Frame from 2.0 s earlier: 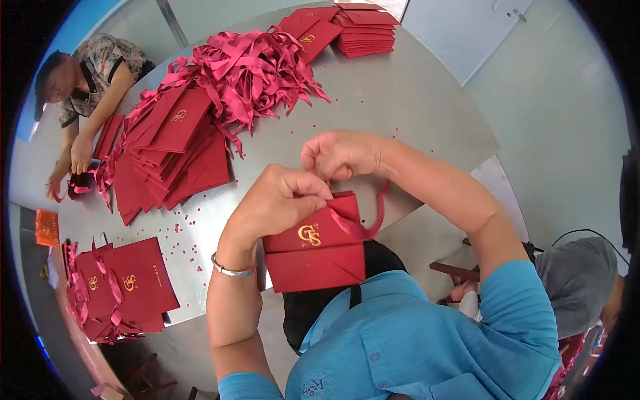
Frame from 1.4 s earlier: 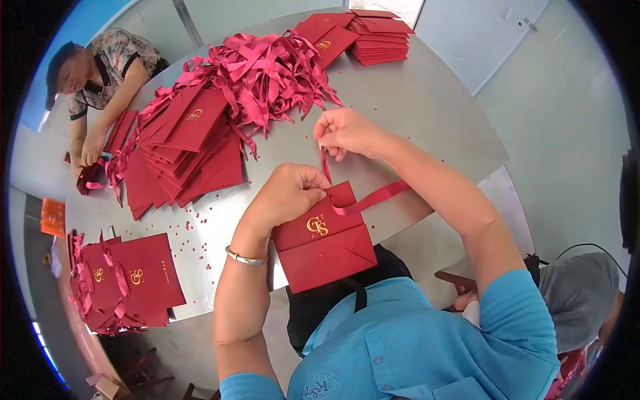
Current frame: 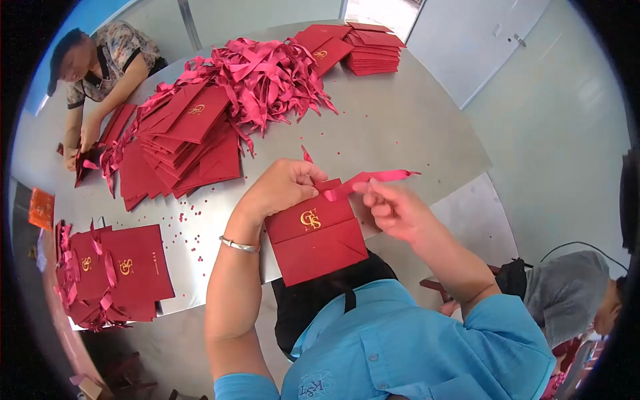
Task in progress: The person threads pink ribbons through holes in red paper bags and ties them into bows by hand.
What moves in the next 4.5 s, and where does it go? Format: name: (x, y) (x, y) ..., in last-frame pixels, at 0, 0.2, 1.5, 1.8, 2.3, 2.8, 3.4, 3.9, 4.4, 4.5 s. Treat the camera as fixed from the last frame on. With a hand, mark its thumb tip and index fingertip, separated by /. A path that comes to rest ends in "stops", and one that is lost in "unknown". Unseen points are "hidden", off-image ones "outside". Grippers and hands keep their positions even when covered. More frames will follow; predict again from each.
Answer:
pink satin ribbon: (362, 180) (358, 179) (297, 155) (312, 150) (338, 148) (349, 154) (345, 144) (327, 124) (348, 197) (350, 195)
right hand: (376, 181)/(359, 188) (367, 182)/(355, 190) (301, 178)/(303, 177) (310, 170)/(310, 167) (344, 116)/(336, 122) (348, 94)/(338, 102) (359, 77)/(350, 72) (348, 65)/(335, 64) (324, 155)/(320, 157) (329, 166)/(325, 167)

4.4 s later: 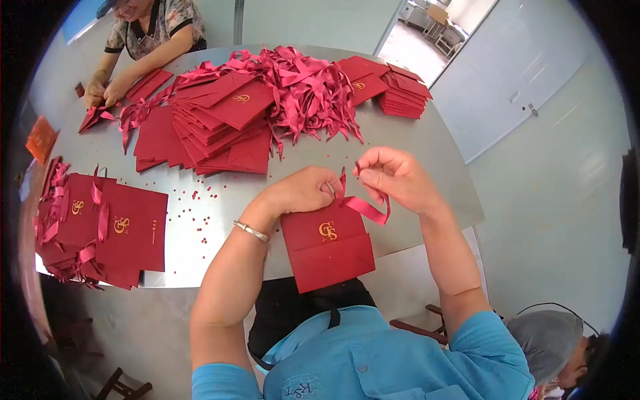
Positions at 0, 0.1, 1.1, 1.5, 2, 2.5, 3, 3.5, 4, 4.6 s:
red paper bag with gold logo: (328, 245) (327, 243) (334, 233) (343, 227) (344, 217) (345, 223) (342, 225) (335, 230) (330, 236) (333, 237)
pink satin ribbon: (374, 213) (370, 214) (364, 206) (371, 199) (375, 191) (374, 188) (374, 190) (386, 199) (345, 202) (341, 207)
left hand: (327, 200)/(337, 195) (323, 197)/(336, 189) (302, 203)/(313, 191) (314, 199)/(326, 184) (319, 186)/(323, 171) (325, 190)/(331, 178) (323, 197)/(332, 183) (326, 196)/(329, 190) (316, 199)/(315, 201) (319, 196)/(320, 202)
right hand: (363, 173)/(358, 174) (358, 185)/(354, 185) (362, 193)/(356, 190) (368, 187)/(364, 185) (372, 181)/(369, 178) (366, 183)/(366, 181) (364, 184)/(366, 182) (390, 172)/(390, 167) (338, 199)/(336, 197) (336, 204)/(336, 202)

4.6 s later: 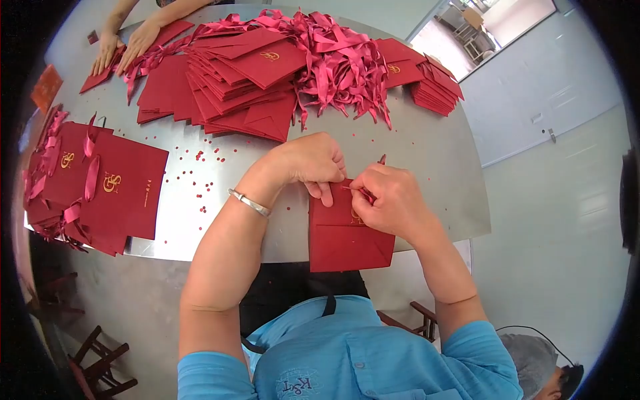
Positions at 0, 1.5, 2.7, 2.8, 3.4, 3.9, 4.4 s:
red paper bag with gold logo: (350, 226) (349, 225) (359, 226) (358, 226) (360, 226) (365, 235) (361, 236)
pink satin ribbon: (366, 195) (363, 227) (366, 233) (365, 234) (364, 232) (378, 247) (377, 252)
left hand: (343, 179)/(342, 185) (341, 181)/(340, 183) (344, 181)/(346, 182) (341, 181)/(345, 183) (342, 181)/(345, 184) (351, 194)/(355, 193) (351, 194)/(353, 195)
right hand: (361, 191)/(362, 189) (368, 173)/(363, 169) (375, 179)/(377, 183) (374, 178)/(378, 182) (376, 174)/(381, 181) (358, 187)/(346, 181) (363, 199)/(340, 187)

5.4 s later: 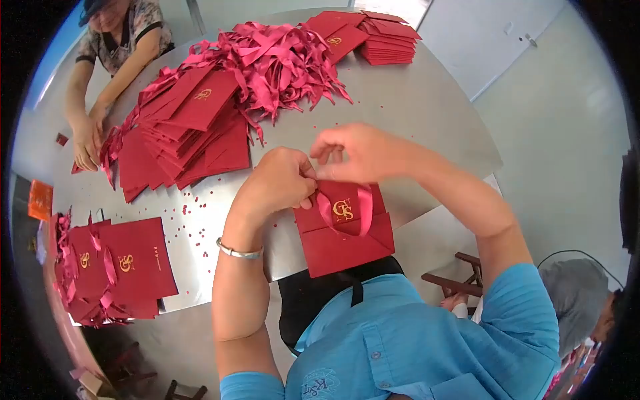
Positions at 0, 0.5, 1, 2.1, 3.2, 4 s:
red paper bag with gold logo: (345, 225) (339, 228) (340, 228) (372, 249) (374, 255) (374, 262)
pink satin ribbon: (362, 228) (354, 233) (351, 223) (383, 249) (388, 256) (385, 267)
left hand: (311, 184)/(310, 186) (307, 183)/(311, 186) (311, 185)/(312, 186) (343, 246)/(346, 241) (342, 256)/(345, 250) (337, 268)/(342, 259)
right hand: (324, 176)/(319, 158) (328, 199)/(329, 191) (328, 188)/(327, 179) (345, 241)/(325, 230) (351, 244)/(324, 231) (327, 221)/(308, 202)

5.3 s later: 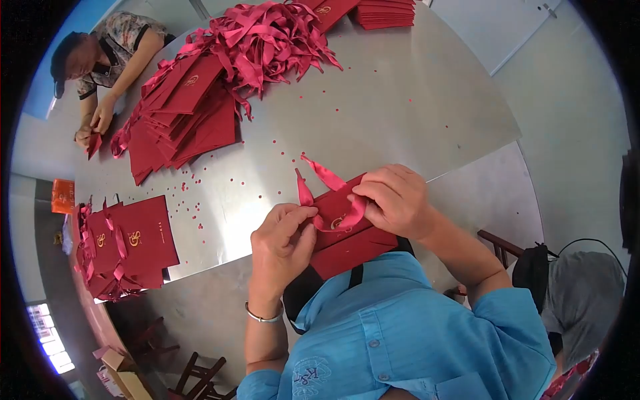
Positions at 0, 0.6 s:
pink satin ribbon: (350, 220) (342, 205)
right hand: (360, 196)/(361, 191) (359, 183)/(354, 178)

